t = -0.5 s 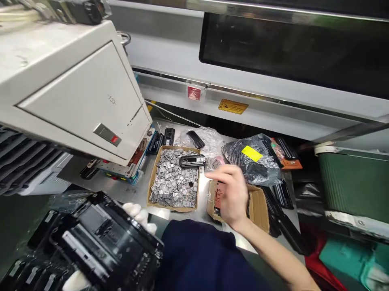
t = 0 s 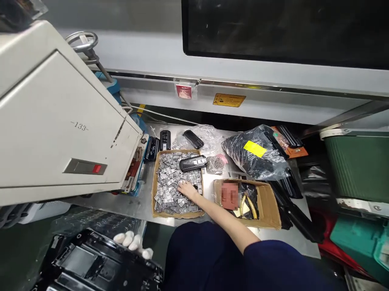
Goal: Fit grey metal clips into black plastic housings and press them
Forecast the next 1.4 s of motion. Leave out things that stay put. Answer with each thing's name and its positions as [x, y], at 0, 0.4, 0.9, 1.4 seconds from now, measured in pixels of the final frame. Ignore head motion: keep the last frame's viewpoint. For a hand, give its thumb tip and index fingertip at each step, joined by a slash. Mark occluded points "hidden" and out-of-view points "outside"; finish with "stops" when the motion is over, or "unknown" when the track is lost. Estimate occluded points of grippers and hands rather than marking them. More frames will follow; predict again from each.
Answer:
black plastic housing: hidden hidden [250, 258] [274, 270]
grey metal clip: hidden [198, 189] outside hidden
right hand: [178, 193]/[177, 190] [198, 190]/[193, 187] outside outside

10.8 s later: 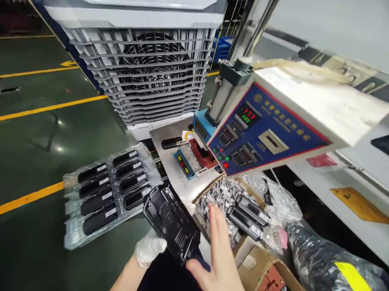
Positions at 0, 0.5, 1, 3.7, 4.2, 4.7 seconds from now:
black plastic housing: [172, 222] [201, 184] [212, 158] hidden hidden hidden
left hand: [169, 233]/[177, 228] [187, 189]/[203, 183] [178, 154]/[179, 147] unknown
right hand: [185, 263]/[209, 210] [206, 198]/[213, 186] [212, 165]/[224, 158] unknown

